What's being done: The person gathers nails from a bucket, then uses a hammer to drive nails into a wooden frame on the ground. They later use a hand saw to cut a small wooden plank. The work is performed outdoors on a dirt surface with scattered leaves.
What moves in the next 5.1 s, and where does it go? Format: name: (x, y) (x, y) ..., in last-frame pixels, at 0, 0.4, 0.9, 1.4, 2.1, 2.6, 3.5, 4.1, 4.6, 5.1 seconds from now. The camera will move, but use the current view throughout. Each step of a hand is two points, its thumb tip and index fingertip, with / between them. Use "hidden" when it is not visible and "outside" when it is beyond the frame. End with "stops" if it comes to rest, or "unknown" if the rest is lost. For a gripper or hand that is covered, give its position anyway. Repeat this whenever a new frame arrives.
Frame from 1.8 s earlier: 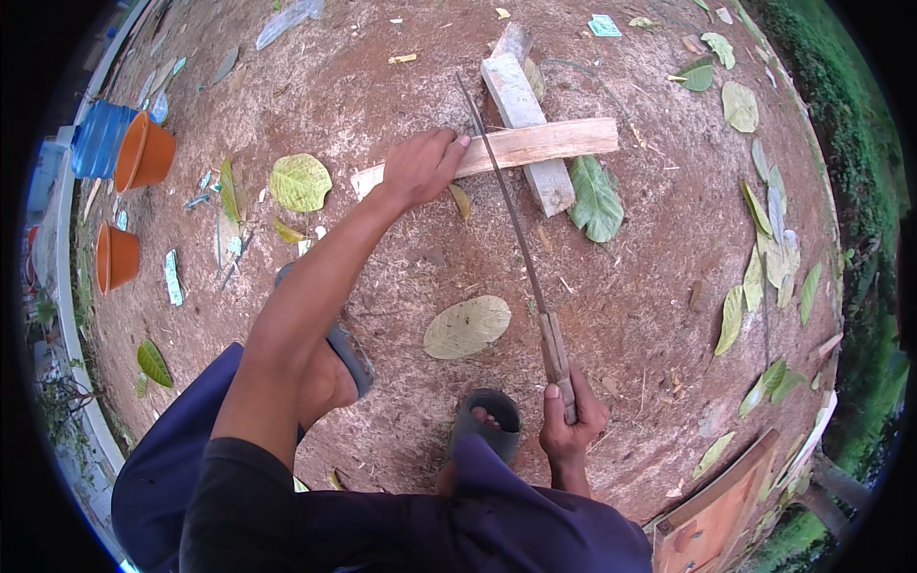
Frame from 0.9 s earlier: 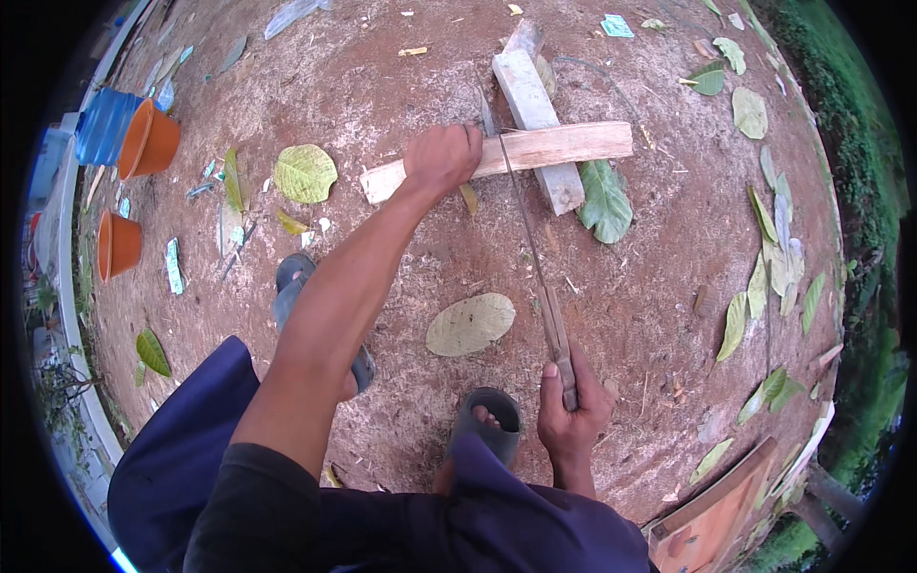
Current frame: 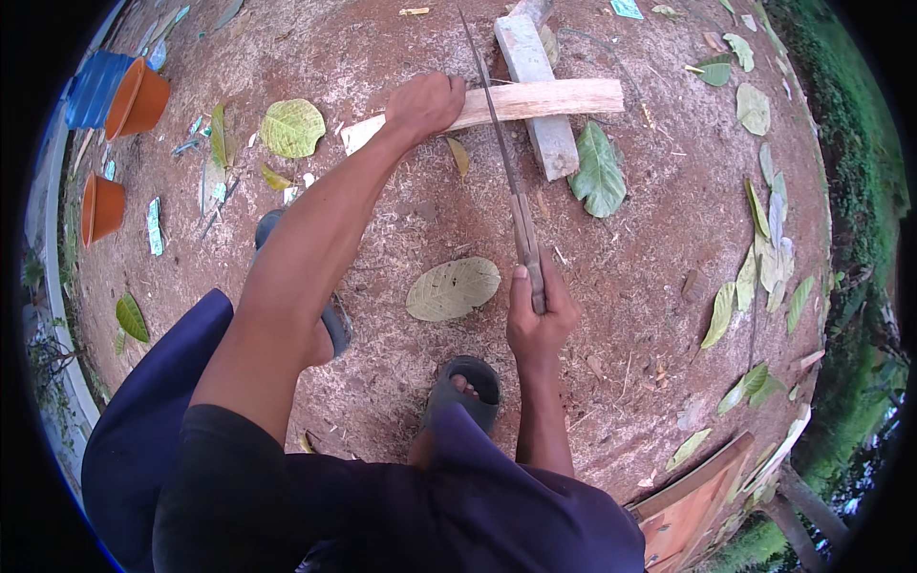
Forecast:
hand saw with wooden handle: (510, 175) (516, 181) (516, 225) (539, 283) (518, 250) (478, 195) (641, 236) (718, 276) stops
small wooden plank with bark side: (490, 105) (495, 109) (494, 125) (497, 117) (494, 114) (496, 156) (510, 174) (541, 240) (547, 257) (542, 210)
left hand: (459, 88)/(442, 109) (460, 90)/(443, 112) (463, 100)/(445, 122) (465, 88)/(445, 109) (443, 80)/(429, 103) (454, 115)/(442, 136) (480, 183)/(474, 155) (511, 247)/(497, 217) (496, 255)/(465, 192) (548, 235)/(488, 194)
right hand: (519, 280)/(535, 254) (520, 276)/(537, 251) (523, 331)/(542, 305) (546, 390)/(560, 362) (521, 353)/(549, 317) (484, 304)/(510, 271) (580, 345)/(606, 322) (619, 299)/(670, 265) (594, 312)/(625, 313) (595, 278)/(625, 302)

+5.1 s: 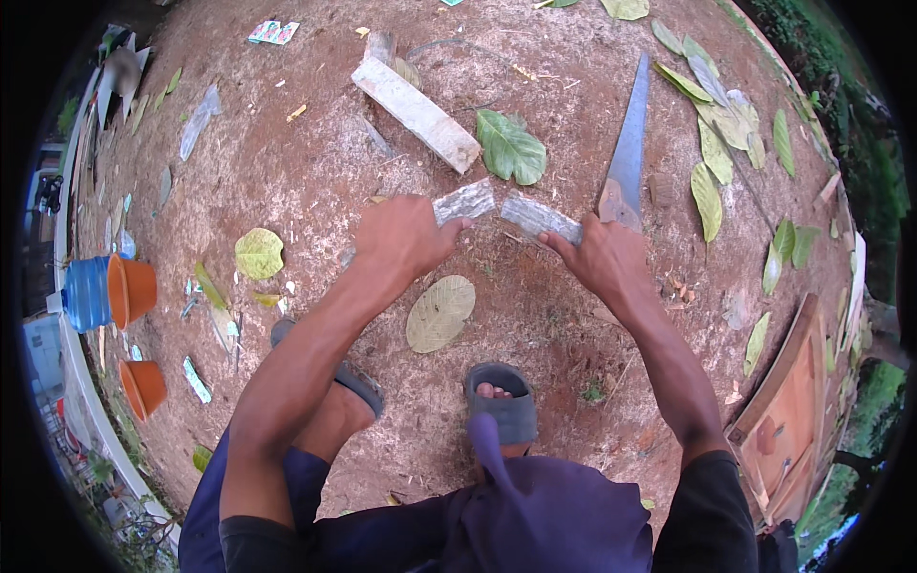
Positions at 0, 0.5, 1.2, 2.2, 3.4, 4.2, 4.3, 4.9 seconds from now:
hand saw with wooden handle: (626, 165) (626, 165) (626, 165) (437, 195) (428, 235) stops
small wooden plank with bark side: (461, 203) (476, 205) (507, 241) (469, 241) (482, 200) (73, 295) (67, 264) (117, 102)
left hand: (472, 222)/(410, 218) (492, 218)/(479, 198) (529, 248)/(521, 231) (449, 291)/(459, 246) (440, 219)/(461, 179) (58, 366)/(72, 311) (51, 343)/(72, 297) (77, 306)/(121, 254)
right hand: (544, 232)/(593, 237) (574, 244)/(566, 241) (538, 255)/(533, 246) (485, 294)/(492, 281) (613, 480)/(573, 453) unknown

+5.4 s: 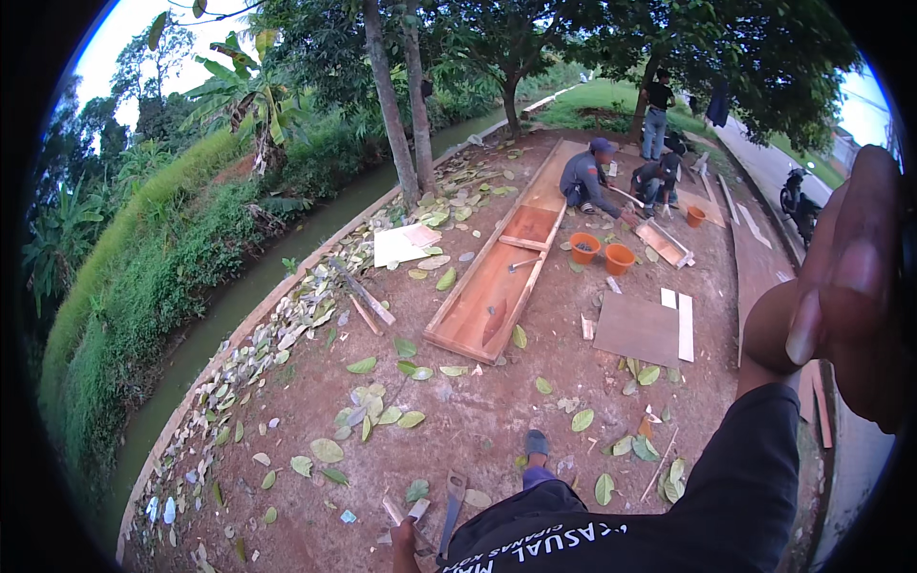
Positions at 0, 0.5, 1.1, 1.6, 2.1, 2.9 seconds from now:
small wooden plank with bark side: (394, 513) (424, 540) (437, 556) (443, 560) (444, 538) (449, 487)
left hand: (414, 521)/(412, 527) (447, 541)/(446, 550) (455, 552)/(455, 559) (460, 564)/(461, 569) outside (459, 509)/(441, 497)

